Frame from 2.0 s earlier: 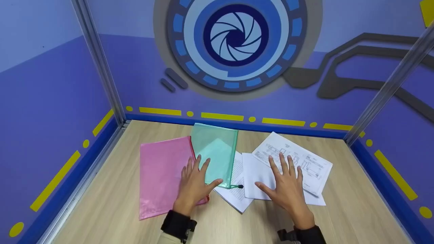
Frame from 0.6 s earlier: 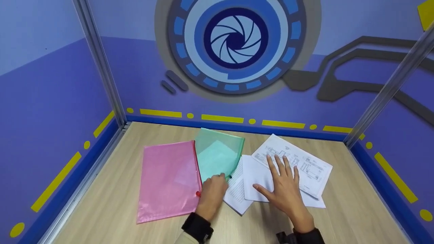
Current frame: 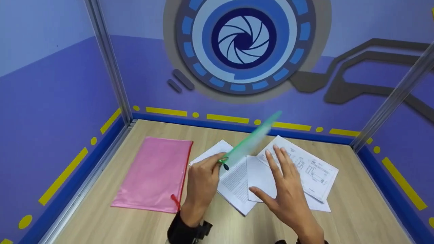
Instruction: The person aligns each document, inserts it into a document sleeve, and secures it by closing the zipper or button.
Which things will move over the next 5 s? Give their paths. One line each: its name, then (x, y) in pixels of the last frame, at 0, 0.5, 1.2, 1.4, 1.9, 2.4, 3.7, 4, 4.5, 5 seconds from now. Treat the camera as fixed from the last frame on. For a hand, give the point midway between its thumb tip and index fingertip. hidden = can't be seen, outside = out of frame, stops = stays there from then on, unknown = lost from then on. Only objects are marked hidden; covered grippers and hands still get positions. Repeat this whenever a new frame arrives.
green mesh zipper document sleeve: (248, 144) (281, 198) (283, 202) (283, 200) (289, 203) (286, 204) (288, 206) (289, 206) (288, 206) (284, 205)
left hand: (226, 160) (243, 174) (247, 188) (246, 189) (246, 192) (251, 192) (247, 197) (249, 194) (249, 196) (246, 190)
right hand: (261, 173) (268, 174) (266, 182) (258, 180) (242, 183) (254, 187) (246, 190) (245, 191) (248, 191) (255, 189)

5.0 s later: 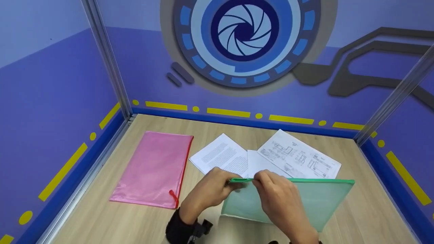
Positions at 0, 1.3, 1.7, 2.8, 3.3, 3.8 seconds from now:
green mesh zipper document sleeve: (285, 201) (273, 195) (272, 195) (270, 195) (269, 194) (266, 194)
left hand: (247, 186) (245, 184) (242, 183) (241, 182) stops
right hand: (256, 185) (259, 184) (262, 183) (267, 182) (271, 181) (275, 180)

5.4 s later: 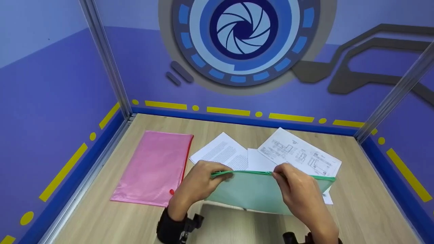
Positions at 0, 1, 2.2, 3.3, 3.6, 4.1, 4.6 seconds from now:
green mesh zipper document sleeve: (264, 192) (260, 191) (255, 190) (254, 189) (254, 189) (252, 188) (251, 187)
left hand: (235, 178) (231, 176) (226, 174) (225, 173) (224, 173) (223, 172) (221, 172)
right hand: (276, 178) (277, 179) (280, 179) (285, 177) (285, 176) (289, 175) (291, 175)

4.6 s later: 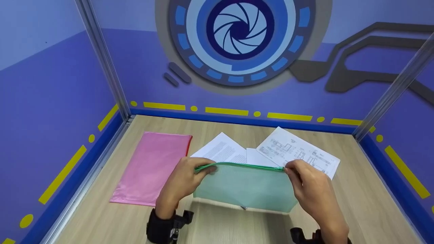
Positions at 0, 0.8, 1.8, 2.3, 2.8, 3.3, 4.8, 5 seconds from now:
green mesh zipper document sleeve: (249, 186) (247, 185) (246, 184) (245, 183) (244, 182) (245, 182) (247, 174) (252, 175)
left hand: (219, 171) (217, 170) (214, 169) (211, 168) (210, 167) (210, 167) (213, 166) (220, 168)
right hand: (288, 173) (295, 171) (299, 170) (304, 169) (308, 168) (315, 166) (312, 161) (292, 170)

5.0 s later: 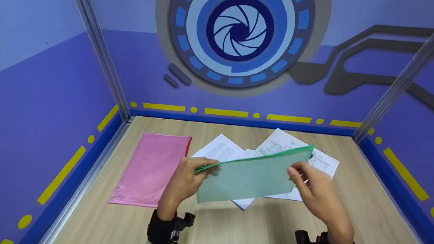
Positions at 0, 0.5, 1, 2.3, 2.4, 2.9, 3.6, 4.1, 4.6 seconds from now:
green mesh zipper document sleeve: (252, 176) (267, 180) (272, 172) (196, 179) (195, 179) (195, 178) (194, 177) (194, 177) (189, 178)
left hand: (219, 169) (238, 178) (242, 183) (227, 178) (226, 179) (225, 186) (220, 184) (218, 182) (217, 175)
right hand: (291, 172) (288, 176) (288, 170) (226, 175) (225, 177) (225, 180) (223, 178) (222, 178) (220, 180)

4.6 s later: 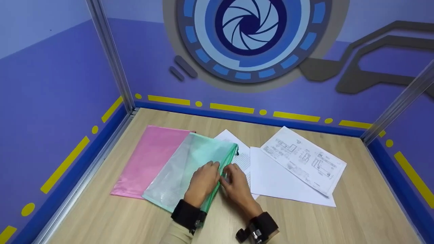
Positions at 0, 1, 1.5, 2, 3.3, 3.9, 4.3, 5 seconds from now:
green mesh zipper document sleeve: (192, 174) (199, 184) (199, 184) (194, 181) (190, 177) (185, 176) stops
left hand: (220, 172) (227, 173) (228, 174) (222, 173) (217, 168) (211, 165) stops

